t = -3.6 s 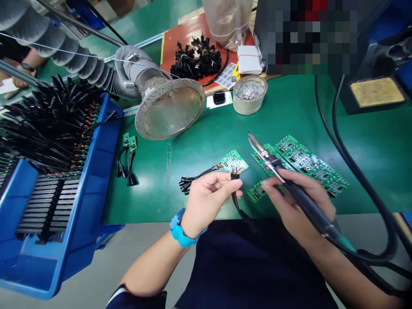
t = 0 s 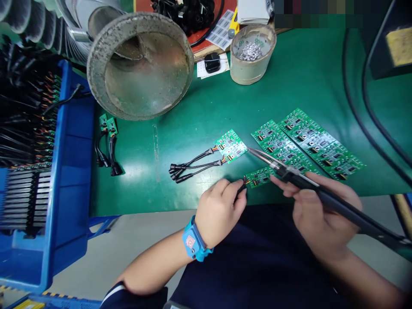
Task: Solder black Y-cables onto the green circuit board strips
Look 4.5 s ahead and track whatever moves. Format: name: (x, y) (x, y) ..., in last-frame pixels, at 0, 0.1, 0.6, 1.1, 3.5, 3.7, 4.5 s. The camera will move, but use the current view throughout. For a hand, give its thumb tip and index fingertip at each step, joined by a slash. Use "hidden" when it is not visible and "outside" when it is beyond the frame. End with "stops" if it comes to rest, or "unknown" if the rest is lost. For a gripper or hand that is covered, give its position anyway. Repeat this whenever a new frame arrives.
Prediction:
soldering iron: (319, 192) (317, 194) (306, 195) (307, 198) hidden (324, 187) (309, 204)
black Y-cable: (240, 190) (242, 188) (240, 182) (238, 178) hidden hidden (237, 180)
left hand: (244, 191)/(243, 182) (244, 192)/(244, 181) (244, 192)/(247, 179) (241, 185)/(243, 175) (243, 181)/(250, 175) (243, 181)/(250, 175) (242, 180)/(246, 174)
right hand: (297, 192)/(305, 177) (287, 189)/(296, 174) (276, 184)/(281, 168) (274, 183)/(282, 168) unknown

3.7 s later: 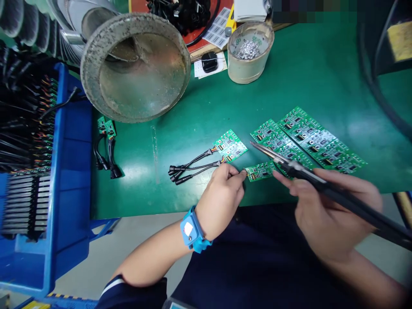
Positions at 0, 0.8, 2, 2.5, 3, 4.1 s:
soldering iron: (325, 187) (310, 205) hidden (313, 235) (311, 192) (324, 229)
single green circuit board: (260, 172) (258, 172) (249, 169) (249, 169) (247, 169) (246, 166)
black Y-cable: hidden (235, 181) (191, 198) (191, 198) (191, 198) (193, 193)
left hand: (243, 182)/(250, 175) (242, 181)/(245, 174) (238, 184)/(238, 183) (238, 183)/(237, 182) (238, 183)/(236, 183) (239, 185)/(242, 184)
right hand: (291, 188)/(313, 174) (275, 182)/(288, 176) unknown

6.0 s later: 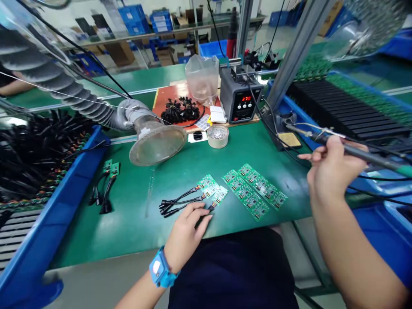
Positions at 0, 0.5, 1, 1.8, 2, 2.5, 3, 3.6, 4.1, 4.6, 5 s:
single green circuit board: (220, 196) (231, 195) (231, 195) (231, 195) (202, 203) outside (41, 262) (50, 261) (66, 195) (54, 203) (64, 200)
black Y-cable: (206, 213) (190, 222) (190, 222) (192, 216) (136, 222) hidden outside outside outside outside hidden
double green circuit board with Y-cables: (203, 188) (203, 188) (203, 188) (216, 199) (177, 210) outside (17, 208) (19, 211) (2, 211) outside (1, 205)
pair of small green boards with Y-cables: (110, 173) (102, 179) (123, 189) (124, 199) stops
left hand: (206, 217)/(209, 213) (101, 198)/(93, 195) (120, 212)/(125, 209) (192, 239)/(191, 221) (147, 237)/(156, 217) outside outside outside outside outside outside

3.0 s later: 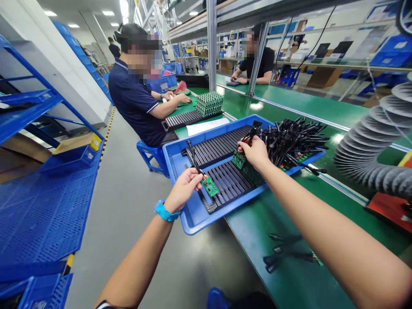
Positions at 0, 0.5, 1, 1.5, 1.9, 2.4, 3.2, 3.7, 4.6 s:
single green circuit board: (210, 185) (211, 189) (247, 166) (239, 164) (237, 163) hidden hidden hidden hidden
black Y-cable: (194, 160) (197, 161) (260, 152) (265, 150) hidden hidden hidden hidden hidden
double green circuit board with Y-cables: (240, 157) (240, 159) (254, 164) (278, 172) (282, 176) (250, 163) (249, 169) (254, 170) (250, 166)
pair of small green boards with Y-cables: (309, 256) (309, 256) (309, 256) (309, 256) (309, 256) (309, 256) (309, 256) (309, 256) (300, 249)
left hand: (204, 175)/(202, 174) (207, 177)/(204, 177) (254, 157)/(253, 155) (266, 153)/(269, 152) (247, 156)/(246, 154) (245, 142)/(240, 141) (247, 174)/(242, 168) (249, 171)/(244, 166) (249, 171)/(242, 155)
right hand: (238, 137)/(239, 138) (239, 141)/(246, 137) (265, 126)/(263, 120) (301, 141)/(303, 148) (305, 148)/(308, 152) (255, 150)/(262, 154) (251, 150)/(258, 152) (260, 145)/(268, 138) (305, 249)/(290, 227)

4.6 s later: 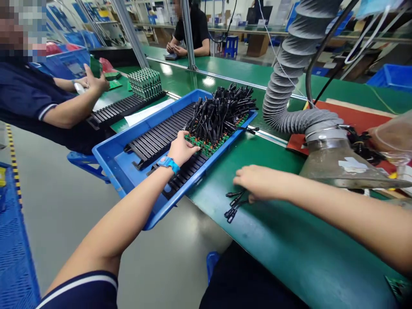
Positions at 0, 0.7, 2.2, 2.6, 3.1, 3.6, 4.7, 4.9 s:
pair of small green boards with Y-cables: (248, 197) (182, 149) (181, 152) (182, 153) (189, 153) (184, 152) (183, 153) (183, 155)
left hand: (198, 149)/(188, 135) (199, 149)/(189, 136) (198, 142)/(197, 137) (196, 141)/(197, 136) (205, 151)/(197, 136) stops
right hand: (248, 195)/(237, 184) (207, 124)/(223, 124) (200, 136)/(209, 136) (199, 140)/(208, 139) (201, 138)/(211, 139) (200, 136)/(209, 135) (209, 146)/(209, 147) (207, 149)/(208, 148)

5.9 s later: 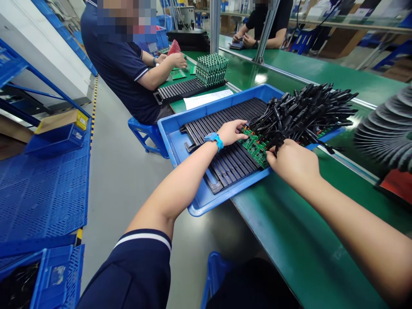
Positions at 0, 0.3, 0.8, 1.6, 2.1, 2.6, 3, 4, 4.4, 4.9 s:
left hand: (247, 138)/(246, 122) (248, 144)/(248, 121) (245, 141)/(250, 121) (240, 136)/(250, 122) (240, 138)/(251, 122) (258, 145)/(257, 140) (259, 140)/(260, 136) (256, 140)/(258, 138) stops

